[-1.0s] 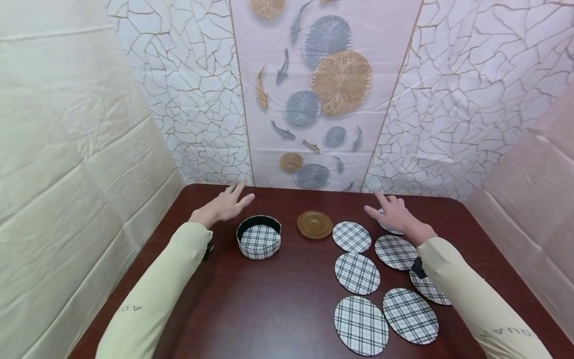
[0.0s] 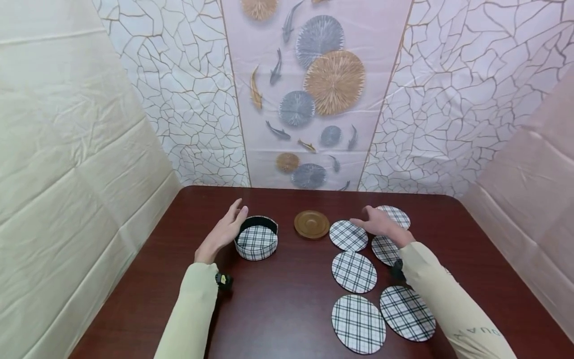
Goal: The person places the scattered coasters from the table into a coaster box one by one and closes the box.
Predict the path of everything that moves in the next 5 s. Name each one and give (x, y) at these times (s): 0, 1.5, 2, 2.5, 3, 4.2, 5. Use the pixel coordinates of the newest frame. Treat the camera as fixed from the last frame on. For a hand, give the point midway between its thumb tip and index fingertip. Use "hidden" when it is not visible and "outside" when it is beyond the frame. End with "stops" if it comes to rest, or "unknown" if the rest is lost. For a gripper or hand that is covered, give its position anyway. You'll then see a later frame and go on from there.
round black-and-white plaid coaster: (348, 236) (347, 236) (349, 235) (344, 230) (320, 226) (270, 227) (257, 232)
left hand: (251, 202) (253, 229) stops
right hand: (362, 215) (360, 231) (362, 220) (360, 216) (338, 213) (291, 216) (276, 223)

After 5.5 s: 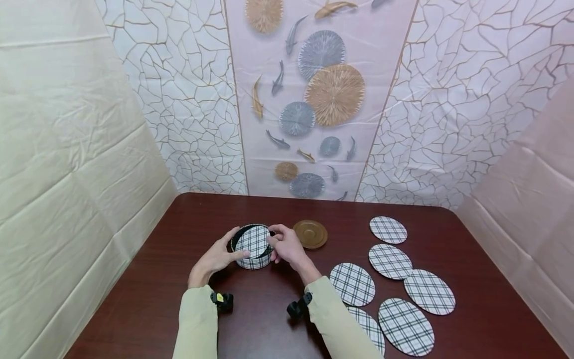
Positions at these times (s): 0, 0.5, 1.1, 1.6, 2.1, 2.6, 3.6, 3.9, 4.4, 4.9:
right hand: (273, 232) (283, 235) (301, 232) (320, 229) (347, 223) (370, 218) (401, 229) (404, 233) (405, 231) (402, 225)

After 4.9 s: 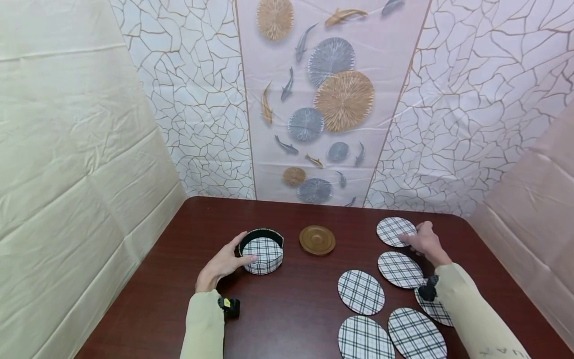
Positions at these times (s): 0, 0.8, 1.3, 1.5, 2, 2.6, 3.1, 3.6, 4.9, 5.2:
round black-and-white plaid coaster: (396, 231) (390, 225) (380, 223) (376, 222) (359, 223) (332, 225) (312, 226) (295, 225) (267, 242) (264, 243)
right hand: (412, 232) (409, 221) (401, 218) (397, 219) (381, 220) (355, 221) (333, 222) (316, 221) (287, 234) (286, 235)

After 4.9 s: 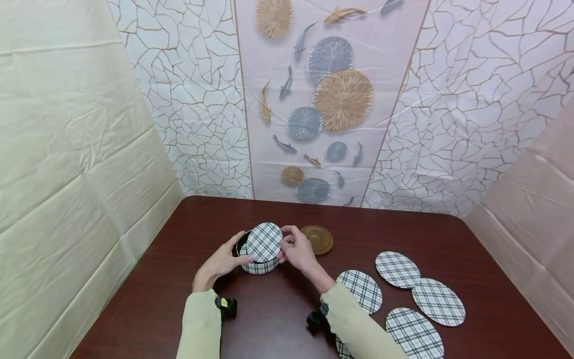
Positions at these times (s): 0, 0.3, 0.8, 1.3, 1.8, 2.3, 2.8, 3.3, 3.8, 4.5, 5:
right hand: (286, 234) (284, 235) (279, 239) (293, 240) (307, 245) (329, 253) (360, 253) (386, 254) (403, 256) (410, 256) (410, 255)

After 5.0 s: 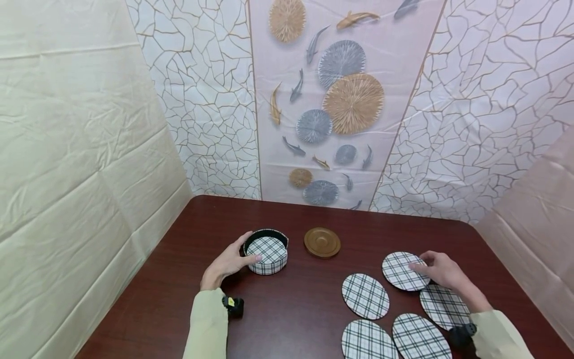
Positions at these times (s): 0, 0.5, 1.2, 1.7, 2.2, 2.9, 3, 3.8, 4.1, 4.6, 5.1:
round black-and-white plaid coaster: (405, 271) (406, 270) (406, 262) (385, 252) (358, 251) (321, 239) (316, 237) (289, 235) (279, 237) (268, 243) (266, 245)
right hand: (419, 260) (419, 259) (418, 249) (402, 241) (374, 239) (339, 231) (334, 230) (309, 229) (300, 231) (288, 237) (286, 238)

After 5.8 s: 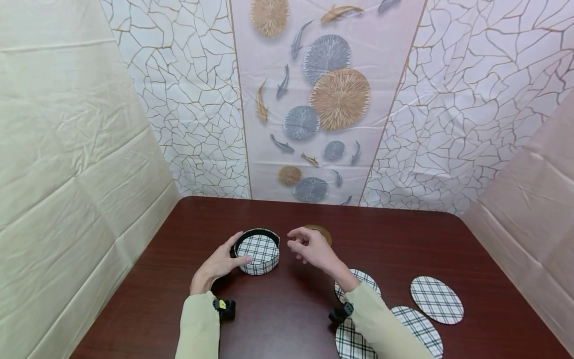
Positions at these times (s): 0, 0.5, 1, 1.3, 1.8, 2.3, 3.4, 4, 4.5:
round black-and-white plaid coaster: (366, 283) (366, 283) (366, 283) (366, 283) (366, 283) (366, 283) (358, 286) (340, 273) (327, 265)
right hand: (293, 240) (322, 249) (344, 255) (351, 259) (357, 267) (366, 279) (367, 272) (355, 261) (345, 253)

